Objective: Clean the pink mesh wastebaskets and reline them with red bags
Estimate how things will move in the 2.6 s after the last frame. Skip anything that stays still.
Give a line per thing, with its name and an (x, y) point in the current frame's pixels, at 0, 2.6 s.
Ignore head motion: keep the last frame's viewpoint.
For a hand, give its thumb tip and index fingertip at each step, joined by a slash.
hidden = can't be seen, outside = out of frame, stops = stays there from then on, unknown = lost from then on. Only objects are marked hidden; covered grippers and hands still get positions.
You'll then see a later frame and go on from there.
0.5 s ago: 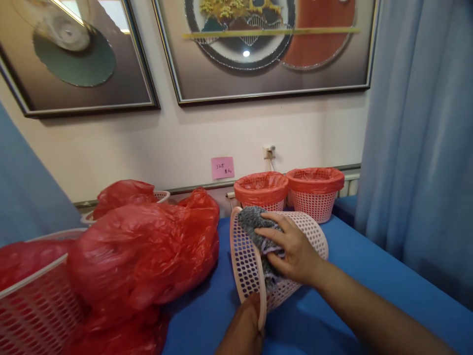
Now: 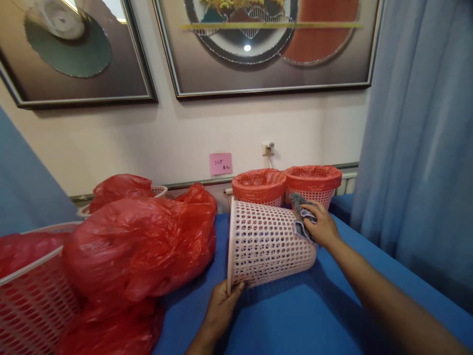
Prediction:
pink mesh wastebasket: (268, 245) (246, 247)
gray scrubbing cloth: (302, 215) (287, 259)
left hand: (248, 281)/(254, 274) (218, 271)/(215, 267)
right hand: (306, 219)/(300, 209) (296, 282)/(286, 263)

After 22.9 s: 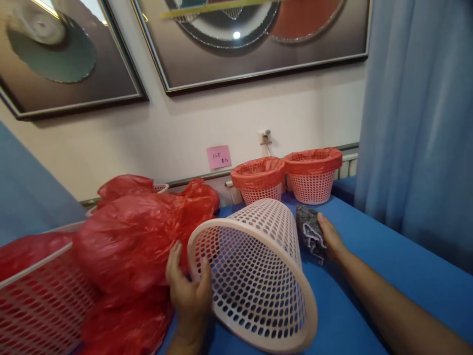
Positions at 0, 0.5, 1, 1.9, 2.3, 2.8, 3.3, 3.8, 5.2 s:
pink mesh wastebasket: (257, 268) (255, 271) (279, 265) (250, 253) (253, 248) (244, 261) (254, 252) stops
gray scrubbing cloth: hidden (375, 228) (204, 269) (305, 266) (248, 308) (245, 241) (272, 281) (274, 290) (208, 257)
left hand: (205, 259)/(183, 244) (199, 276)/(202, 267) (224, 293)/(227, 277) (229, 289)/(222, 263) (218, 299)/(224, 264) (222, 301)/(220, 265) (227, 293)/(223, 268) (227, 290)/(224, 266) (229, 297)/(234, 275)

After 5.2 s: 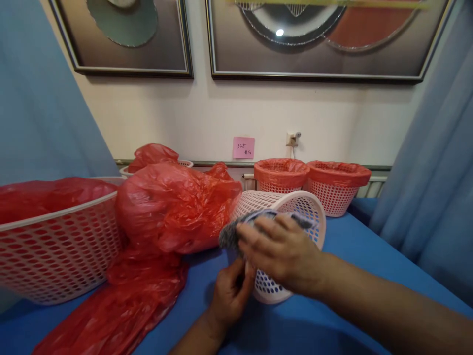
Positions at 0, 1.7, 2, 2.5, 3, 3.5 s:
pink mesh wastebasket: (281, 237) (271, 240) (276, 233) (274, 237) stops
gray scrubbing cloth: (248, 229) (283, 210) (257, 306) (301, 282) (307, 240) (272, 279)
left hand: (253, 272)/(257, 255) (241, 271)/(258, 245) (237, 268)/(257, 247) (254, 269)/(246, 242) (256, 271)/(251, 244) (251, 271)/(246, 245)
right hand: (250, 256)/(239, 248) (295, 223)/(283, 202) (282, 335)/(267, 326) (309, 286)/(309, 296) (317, 260)/(306, 243) (288, 296)/(271, 281)

